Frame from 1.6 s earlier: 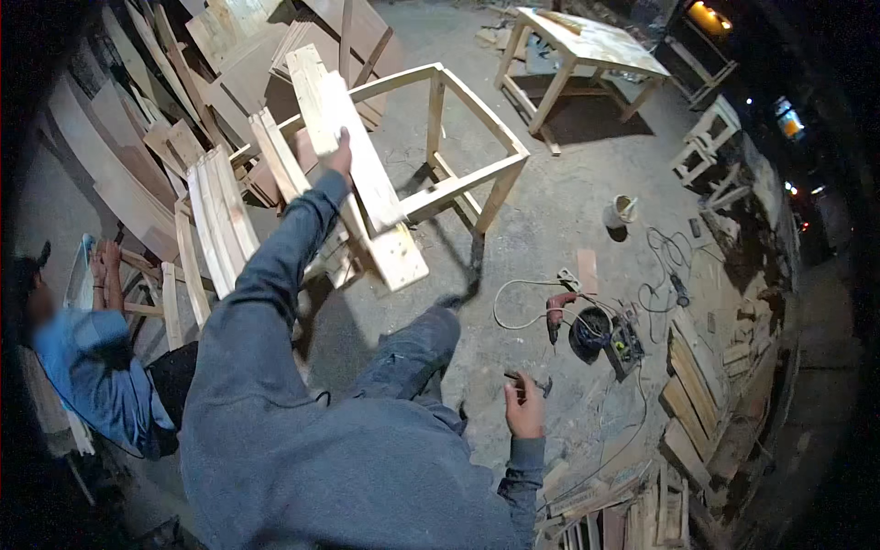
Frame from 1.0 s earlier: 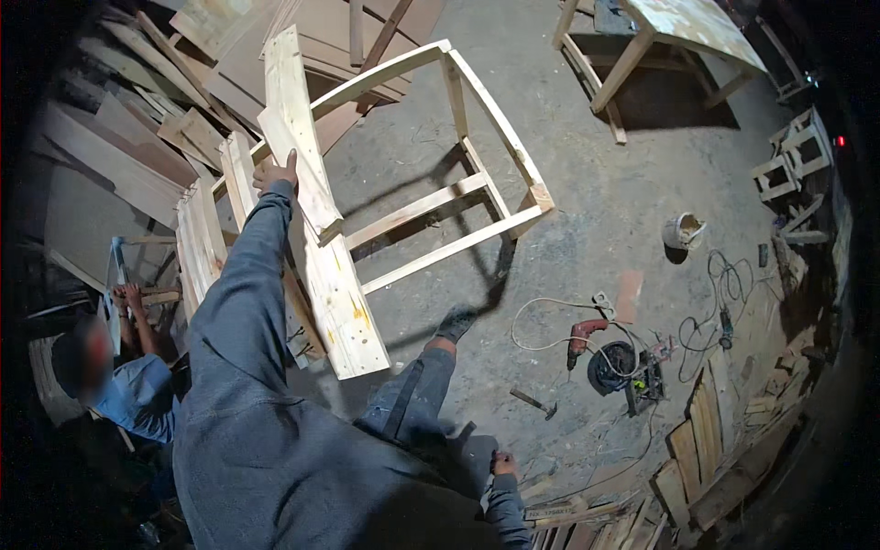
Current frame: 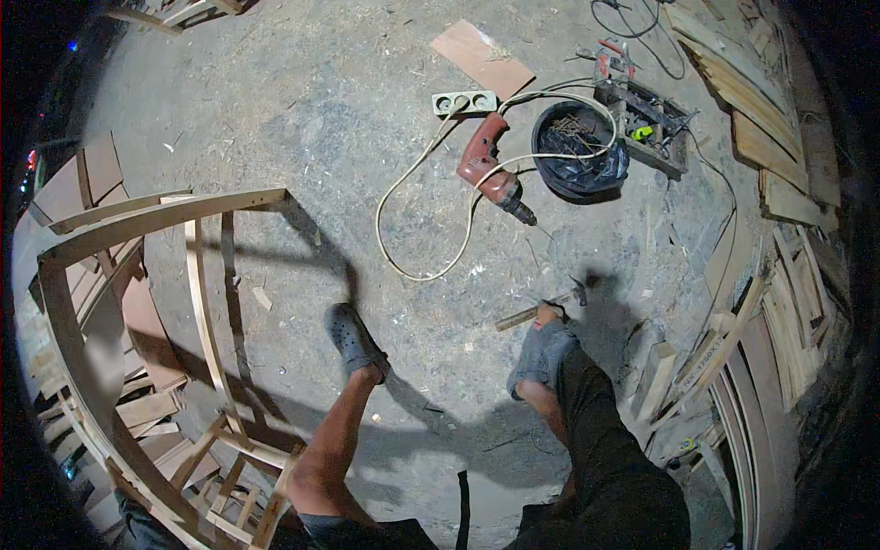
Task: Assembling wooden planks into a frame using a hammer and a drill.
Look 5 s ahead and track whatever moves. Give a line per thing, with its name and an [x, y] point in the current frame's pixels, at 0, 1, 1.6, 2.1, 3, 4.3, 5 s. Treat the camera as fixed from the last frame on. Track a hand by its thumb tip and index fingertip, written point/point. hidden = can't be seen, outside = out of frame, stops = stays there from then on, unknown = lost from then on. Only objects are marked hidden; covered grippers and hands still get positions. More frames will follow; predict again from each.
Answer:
claw hammer: [542, 308] [411, 375] [298, 62] [43, 189] hidden hidden hidden
short wooden plank: hidden [108, 412] [79, 401] [89, 419] hidden hidden hidden
short wooden plank: hidden [96, 410] [52, 385] [50, 367] stops
left hand: [278, 366]/[294, 362] [132, 422]/[140, 436] [69, 371]/[79, 395] [100, 426]/[106, 436] unknown
right hand: [532, 315]/[541, 313] [451, 410]/[473, 397] [320, 98]/[370, 80] [58, 183]/[64, 162] unknown

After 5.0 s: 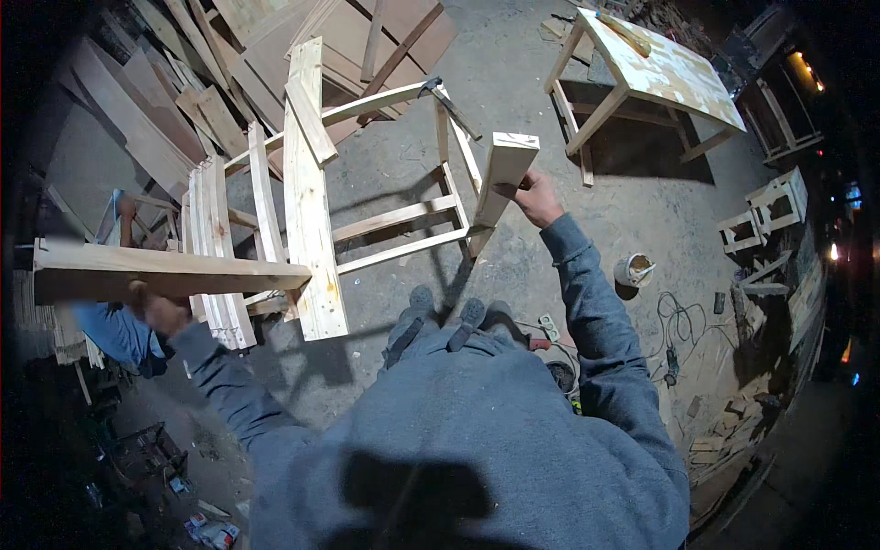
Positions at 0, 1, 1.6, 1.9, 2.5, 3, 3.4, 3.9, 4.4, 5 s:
long wooden beam with nails: [165, 272] [182, 212] [165, 253] [168, 254] [257, 183] [343, 175] [342, 159] [392, 151] [419, 163] [355, 149]
left hand: [133, 291]/[129, 274] [126, 183]/[152, 150] [68, 242]/[89, 192] [77, 257]/[96, 191] [217, 114]/[246, 97] [492, 147]/[494, 93] [490, 147]/[493, 90] [484, 143]/[458, 104] [499, 117]/[487, 93] [411, 12]/[389, 32]
right hand: [497, 188]/[498, 172] [501, 181]/[505, 159] [496, 178]/[494, 154] [512, 183]/[512, 159] [510, 184]/[499, 164] [501, 181]/[493, 160] [501, 177]/[496, 166] [501, 178]/[496, 164] [503, 180]/[492, 160] [507, 182]/[500, 162]

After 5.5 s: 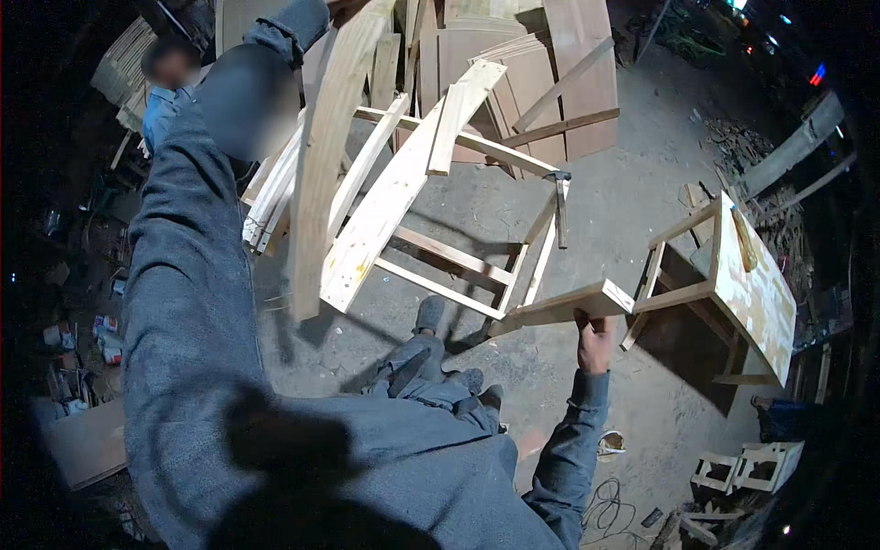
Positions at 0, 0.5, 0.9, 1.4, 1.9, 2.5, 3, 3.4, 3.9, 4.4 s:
short wooden plank: [561, 307] [582, 318] [583, 313] [590, 321] [583, 291] [585, 289] [587, 300] stops
long wooden beam with nails: [327, 137] [322, 131] [344, 161] [362, 154] [333, 175] stops
left hand: outside [356, 80]/[343, 57] [371, 102]/[361, 92] [380, 124]/[370, 108] [410, 317]/[410, 322] [449, 377]/[449, 376] [446, 368]/[438, 363] [445, 366]/[445, 363] [444, 383]/[452, 376] [446, 385]/[452, 380]
right hand: [579, 315]/[588, 299] [597, 331]/[607, 319] [601, 323]/[615, 312] [608, 327]/[627, 320] [601, 292]/[610, 282] [607, 294]/[616, 276] [611, 309]/[619, 291] [606, 316]/[614, 299] stops

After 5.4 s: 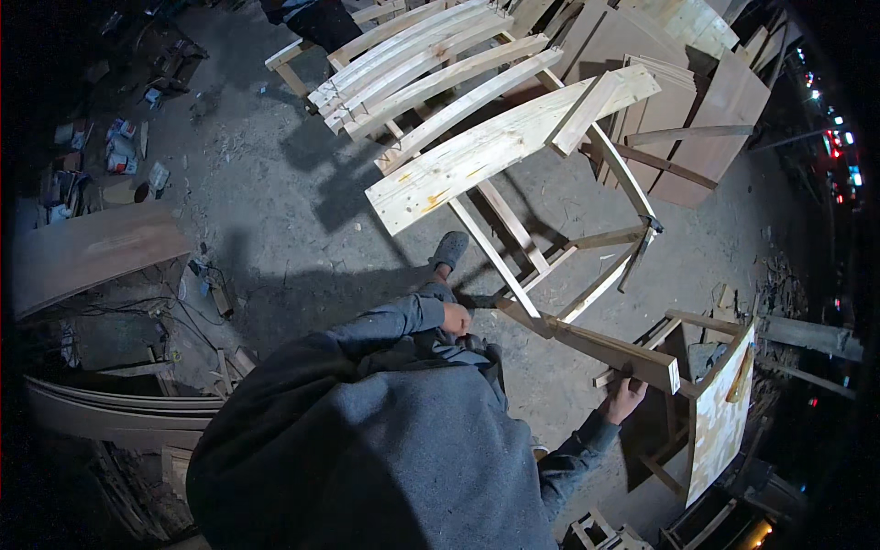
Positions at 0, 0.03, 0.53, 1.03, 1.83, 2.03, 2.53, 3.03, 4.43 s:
short wooden plank: [616, 352] [616, 353] [619, 350] [620, 355] [615, 334] [609, 333] [608, 188] [560, 124] [563, 125]
short wooden plank: [583, 114] [583, 114] [583, 114] [583, 114] [588, 109] [584, 112] [526, 94] [511, 120] [620, 277]
long wooden beam with nails: [443, 80] [443, 80] [443, 80] [443, 80] [443, 80] [443, 80] [443, 80] [443, 80] [519, 158]
left hand: [460, 336]/[458, 334] [462, 335]/[462, 332] [471, 314]/[469, 311] [494, 173]/[487, 163] [573, 163]/[556, 135] [562, 165]/[552, 136] [507, 143]/[519, 142] [500, 151]/[500, 160] [505, 175]/[505, 146]
right hand: [625, 370]/[638, 359] [625, 370]/[638, 359] [630, 366]/[644, 356] [628, 372]/[639, 366] [614, 350]/[623, 344] [594, 346]/[604, 340] [621, 184]/[617, 187] [564, 135]/[563, 140] [628, 288]/[625, 284]

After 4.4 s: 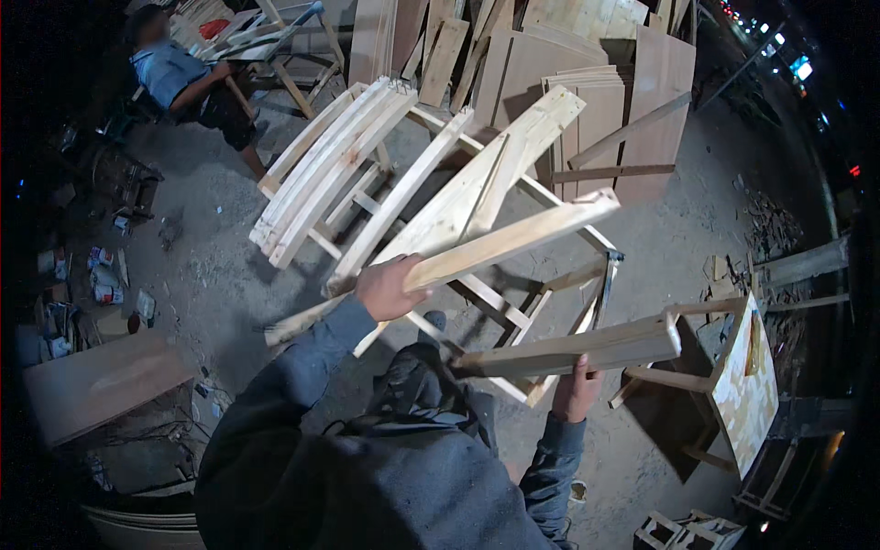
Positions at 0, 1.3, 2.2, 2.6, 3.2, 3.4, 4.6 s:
short wooden plank: [571, 352] [630, 485] [608, 525] [603, 489] [585, 468] [583, 469] [565, 437]
long wooden beam with nails: [440, 268] [537, 367] [540, 484] [497, 479] [457, 503] [450, 502] [456, 468]
left hand: [429, 292]/[423, 261] [486, 340]/[509, 332] [546, 512]/[552, 507] [506, 532]/[500, 526] [457, 523]/[454, 526] [451, 512]/[447, 524] [476, 541]/[494, 537]
right hand: [583, 357]/[583, 350] [614, 479]/[628, 457] [598, 523]/[618, 500] [600, 498]/[619, 486] [572, 468]/[593, 453] [566, 469]/[591, 453] [571, 443]/[586, 429]

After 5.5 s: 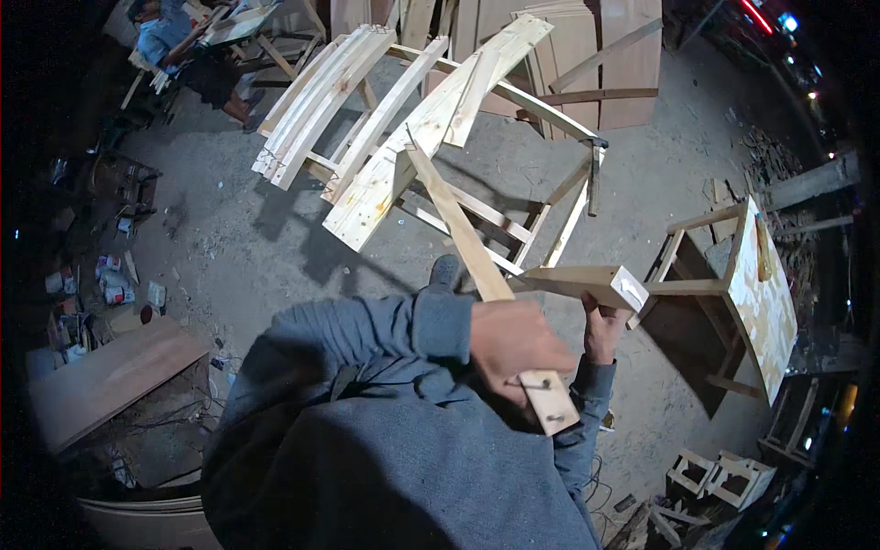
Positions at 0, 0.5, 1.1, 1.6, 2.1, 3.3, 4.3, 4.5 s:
short wooden plank: [584, 283] [576, 278] [580, 267] [576, 271] [575, 265] [610, 283] hidden hidden
long wooden beam with nails: [481, 268] [611, 232] [611, 199] [558, 163] [544, 150] [585, 164] [589, 154] [587, 151]
left hand: [527, 399]/[551, 367] [606, 264]/[661, 223] [607, 252]/[634, 207] [597, 240]/[635, 209] [596, 242]/[621, 203] [598, 240]/[623, 204] [600, 231]/[631, 203] [600, 233]/[629, 205]
right hand: [588, 296]/[600, 278] [585, 277]/[599, 257] [579, 271]/[598, 247] [578, 273]/[594, 252] [576, 272]/[592, 250] [612, 274]/[632, 248] [578, 203]/[587, 194] [582, 196]/[591, 197]

